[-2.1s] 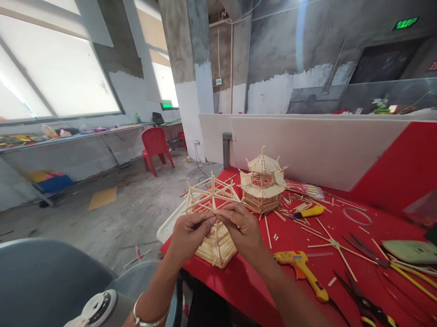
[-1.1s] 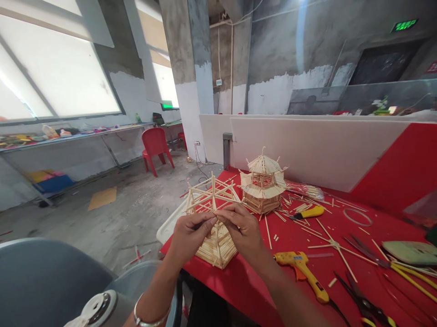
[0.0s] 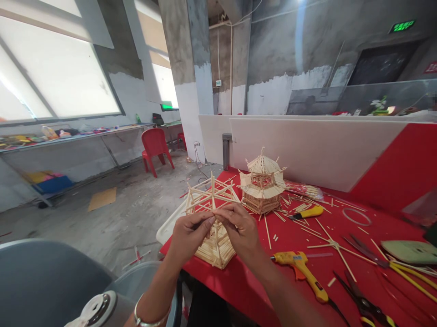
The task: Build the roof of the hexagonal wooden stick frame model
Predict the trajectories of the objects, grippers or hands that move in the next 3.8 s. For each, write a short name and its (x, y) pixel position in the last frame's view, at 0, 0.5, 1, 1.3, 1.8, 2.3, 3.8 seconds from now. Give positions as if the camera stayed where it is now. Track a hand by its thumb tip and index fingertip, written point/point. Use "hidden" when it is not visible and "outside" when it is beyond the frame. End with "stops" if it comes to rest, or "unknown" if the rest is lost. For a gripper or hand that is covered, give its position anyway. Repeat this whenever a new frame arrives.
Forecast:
left hand: (215, 219)/(220, 216) (216, 220)/(220, 219) (215, 221)/(220, 218) (214, 221)/(219, 216) (215, 221)/(220, 217) (214, 220)/(220, 217) (197, 231)/(199, 225)
right hand: (220, 217)/(210, 211) (220, 218)/(212, 212) (220, 218)/(212, 212) (221, 218)/(212, 211) (222, 219)/(212, 212) (222, 219)/(212, 211) (236, 230)/(226, 218)

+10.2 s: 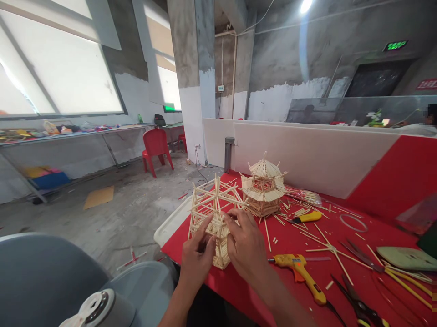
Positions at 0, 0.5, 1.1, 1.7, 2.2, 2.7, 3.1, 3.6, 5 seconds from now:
right hand: (234, 230)/(220, 212) (234, 230)/(219, 212) (234, 229)/(220, 212) (234, 229)/(220, 212) (234, 229)/(219, 213) (233, 229)/(219, 213) (236, 232)/(224, 206) (249, 248)/(239, 232) (239, 237)/(239, 211)

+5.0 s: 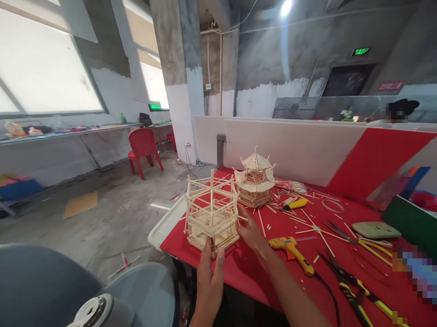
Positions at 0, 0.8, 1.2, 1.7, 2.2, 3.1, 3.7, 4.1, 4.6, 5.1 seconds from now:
hexagonal wooden stick frame: (212, 215) (221, 210) stops
black and yellow snips: (343, 278) (343, 278) (343, 278) (343, 278) (343, 278) (354, 285) (313, 311) (306, 300) (284, 280) (288, 273)
short wooden stick piece: hidden hidden hidden hidden (274, 230) (277, 254) (280, 268) (274, 261) (267, 259) (265, 259)
left hand: (219, 252)/(211, 237) (231, 262)/(224, 245) (260, 258)/(259, 250) (262, 248)/(263, 244) (276, 237)/(271, 230) (279, 266)/(280, 267) (281, 267)/(281, 271) (275, 263)/(277, 262) (270, 259)/(273, 267) (266, 257)/(269, 261)
right hand: (236, 226)/(235, 202) (263, 221)/(258, 211) (284, 250)/(274, 249) (272, 226)/(272, 225) (278, 230)/(275, 232) (362, 298)/(370, 284) outside/(309, 298) (319, 326)/(304, 275) (302, 296)/(288, 256) (308, 294)/(298, 252)

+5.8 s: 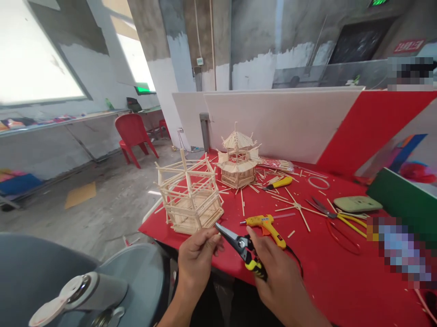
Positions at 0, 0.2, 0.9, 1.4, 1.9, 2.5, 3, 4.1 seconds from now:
black and yellow snips: (245, 249) (245, 245) (237, 222) (237, 220) (244, 224) (237, 243) (241, 242) (244, 241)
short wooden stick piece: (219, 233) (221, 230) (224, 224) (226, 226) (220, 226) (214, 227) (216, 225) (218, 225)
left hand: (219, 232)/(224, 240) (220, 231)/(223, 238) (221, 230)/(223, 222) (226, 232)/(228, 224) (236, 232)/(233, 239) (217, 222)/(215, 238) (219, 225)/(216, 238) (222, 229)/(221, 240)
right hand: (262, 262)/(252, 226) (260, 262)/(250, 227) (224, 226)/(223, 223) (226, 229)/(226, 228) (230, 234)/(230, 219) (249, 255)/(240, 231) (254, 254)/(243, 227) (264, 254)/(250, 225)

